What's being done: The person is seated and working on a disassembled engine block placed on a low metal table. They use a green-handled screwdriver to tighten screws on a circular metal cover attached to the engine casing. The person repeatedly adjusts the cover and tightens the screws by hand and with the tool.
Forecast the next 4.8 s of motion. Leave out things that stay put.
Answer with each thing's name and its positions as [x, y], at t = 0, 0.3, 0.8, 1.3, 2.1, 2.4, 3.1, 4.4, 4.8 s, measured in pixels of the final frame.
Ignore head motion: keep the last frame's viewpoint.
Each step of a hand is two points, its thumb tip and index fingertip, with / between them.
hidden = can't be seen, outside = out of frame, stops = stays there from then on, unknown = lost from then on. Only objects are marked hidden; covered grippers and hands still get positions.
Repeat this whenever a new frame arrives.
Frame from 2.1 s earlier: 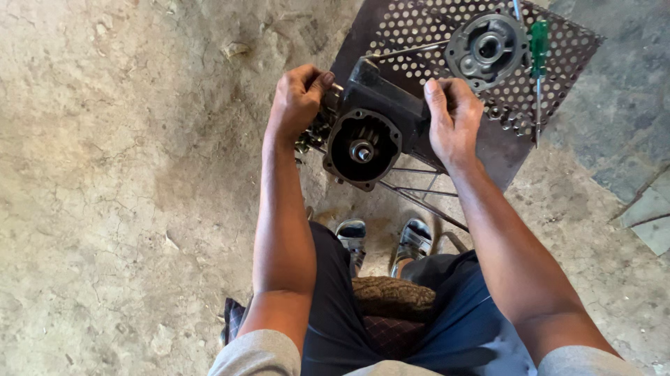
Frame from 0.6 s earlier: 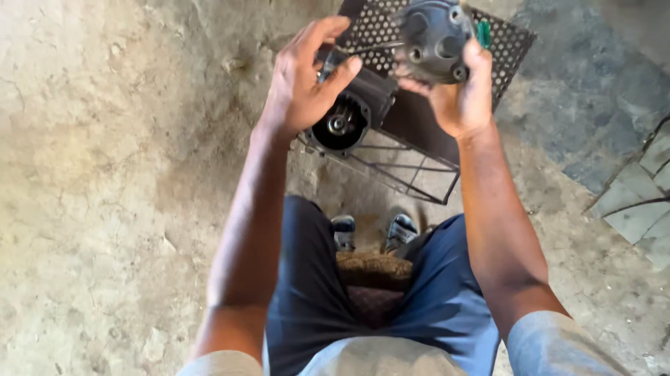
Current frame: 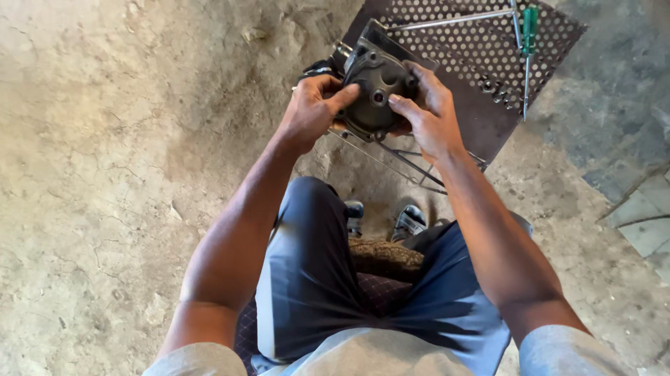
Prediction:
round dark metal cover: [376, 96] [369, 96] [369, 99] [374, 101] [364, 95] [365, 96] [362, 104] [364, 100] [363, 98]
green-handled screwdriver: [528, 54] [528, 54] [528, 54] [535, 49] [521, 20] [403, 55] [369, 83] [344, 91] [347, 85]
left hand: [354, 86]/[352, 93] [353, 93]/[346, 98] [353, 96]/[344, 95] [351, 98]/[340, 82] [367, 142]/[349, 45] [373, 149]/[352, 53] [376, 106]/[376, 90] [370, 152]/[345, 56] [371, 151]/[344, 56]
right hand: [392, 97]/[401, 64] [378, 103]/[394, 63] [380, 110]/[395, 74] [540, 61]/[550, 54] [502, 36]/outside [396, 64]/[416, 49] [364, 108]/[381, 68] [380, 112]/[393, 78] [386, 96]/[399, 61]

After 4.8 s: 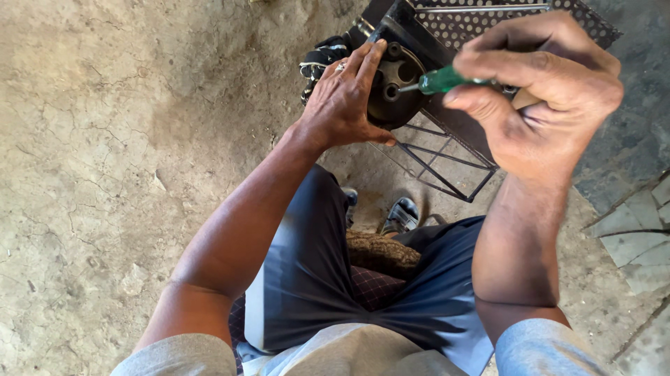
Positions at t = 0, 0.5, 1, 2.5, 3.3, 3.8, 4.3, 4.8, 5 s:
left hand: [390, 145]/[376, 38] [379, 146]/[378, 35] [366, 128]/[376, 41] stops
right hand: [442, 92]/[464, 55] [453, 85]/[475, 43] [443, 93]/[476, 50] [440, 95]/[463, 56] [433, 97]/[459, 63] [441, 101]/[460, 64] [435, 104]/[458, 68] [439, 97]/[460, 55] [450, 97]/[467, 57]

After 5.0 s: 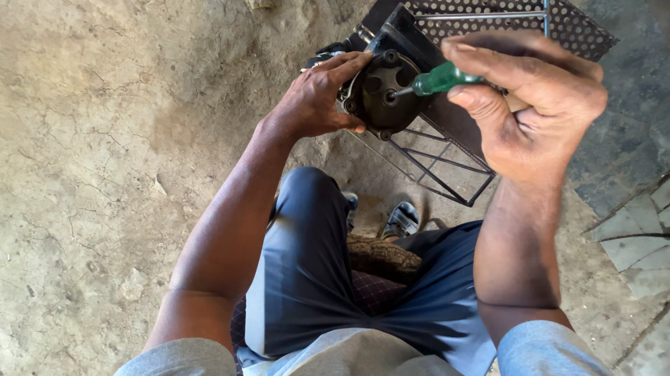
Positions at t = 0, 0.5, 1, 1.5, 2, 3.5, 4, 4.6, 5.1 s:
green-handled screwdriver: [433, 80] [428, 94] [434, 80] [430, 90] stops
right hand: [445, 99]/[462, 60] [427, 116]/[448, 76] [442, 98]/[461, 60] [442, 101]/[455, 69] [430, 113]/[449, 80] [432, 111]/[454, 69] [437, 110]/[452, 79] [434, 114]/[451, 75] [435, 102]/[453, 74]

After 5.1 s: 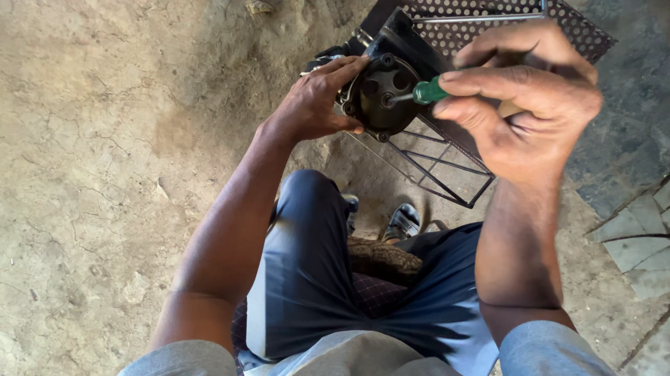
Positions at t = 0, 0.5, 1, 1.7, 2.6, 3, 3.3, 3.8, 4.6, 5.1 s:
left hand: [361, 134]/[365, 58] [362, 134]/[367, 58] [361, 135]/[365, 57] [362, 134]/[366, 57] [359, 129]/[364, 56] [351, 123]/[347, 99] [351, 121]/[347, 101] [352, 121]/[349, 105] stops
right hand: [434, 103]/[451, 76] [439, 96]/[452, 62] [441, 99]/[456, 70] [450, 108]/[459, 78] [431, 115]/[453, 74] [431, 116]/[452, 78] [427, 122]/[450, 81] [437, 110]/[448, 81] [431, 112]/[448, 72] [441, 104]/[454, 74]

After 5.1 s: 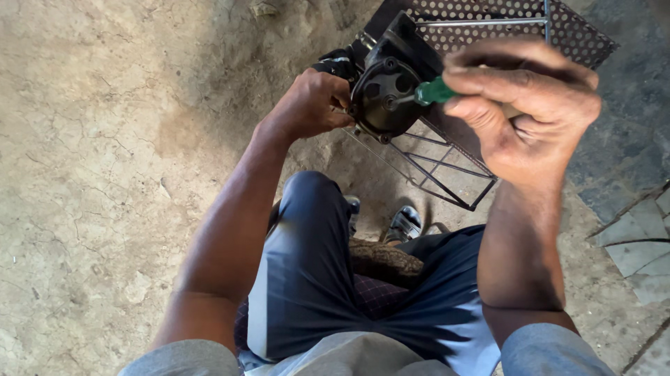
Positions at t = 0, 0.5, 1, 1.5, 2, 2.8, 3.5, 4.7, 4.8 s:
green-handled screwdriver: [431, 92] [434, 90] [432, 87] [433, 86] [432, 94] [436, 82] [432, 92] [440, 94] [431, 106]
right hand: [443, 106]/[456, 76] [437, 114]/[458, 78] [440, 96]/[456, 69] [446, 96]/[453, 71] [435, 112]/[450, 84] [448, 94]/[461, 62] [432, 109]/[457, 76] [472, 83]/[445, 61] [461, 101]/[439, 92]

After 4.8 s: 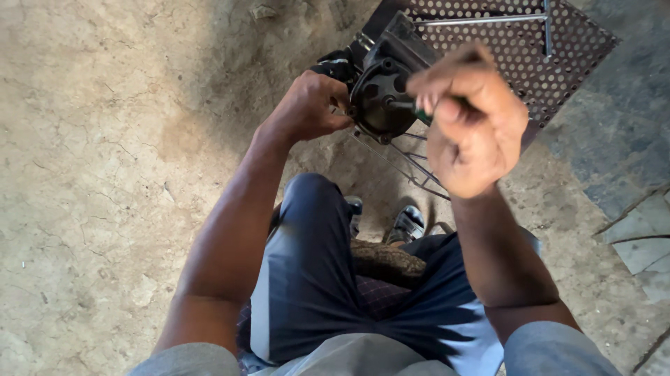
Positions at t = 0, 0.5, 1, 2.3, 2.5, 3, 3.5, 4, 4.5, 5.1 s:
green-handled screwdriver: [423, 109] [435, 104] [434, 102] [428, 86] [435, 86] [418, 94] [420, 100] [423, 91] [413, 99] [427, 93]
left hand: [352, 120]/[350, 109] [352, 119]/[350, 109] [349, 120]/[349, 110] [350, 119]/[348, 109] [350, 121]/[348, 110] [351, 119]/[349, 108] [348, 118]/[347, 107] [398, 139]/[362, 54] [396, 139]/[364, 55] [400, 137]/[364, 59]
right hand: [452, 103]/[431, 94] [480, 97]/[458, 71] [483, 83]/[460, 70] [425, 94]/[449, 47] [449, 84]/[473, 42] [408, 102]/[430, 70] [422, 110]/[432, 80] [423, 89]/[435, 65] [409, 99]/[419, 78] [424, 93]/[433, 67]

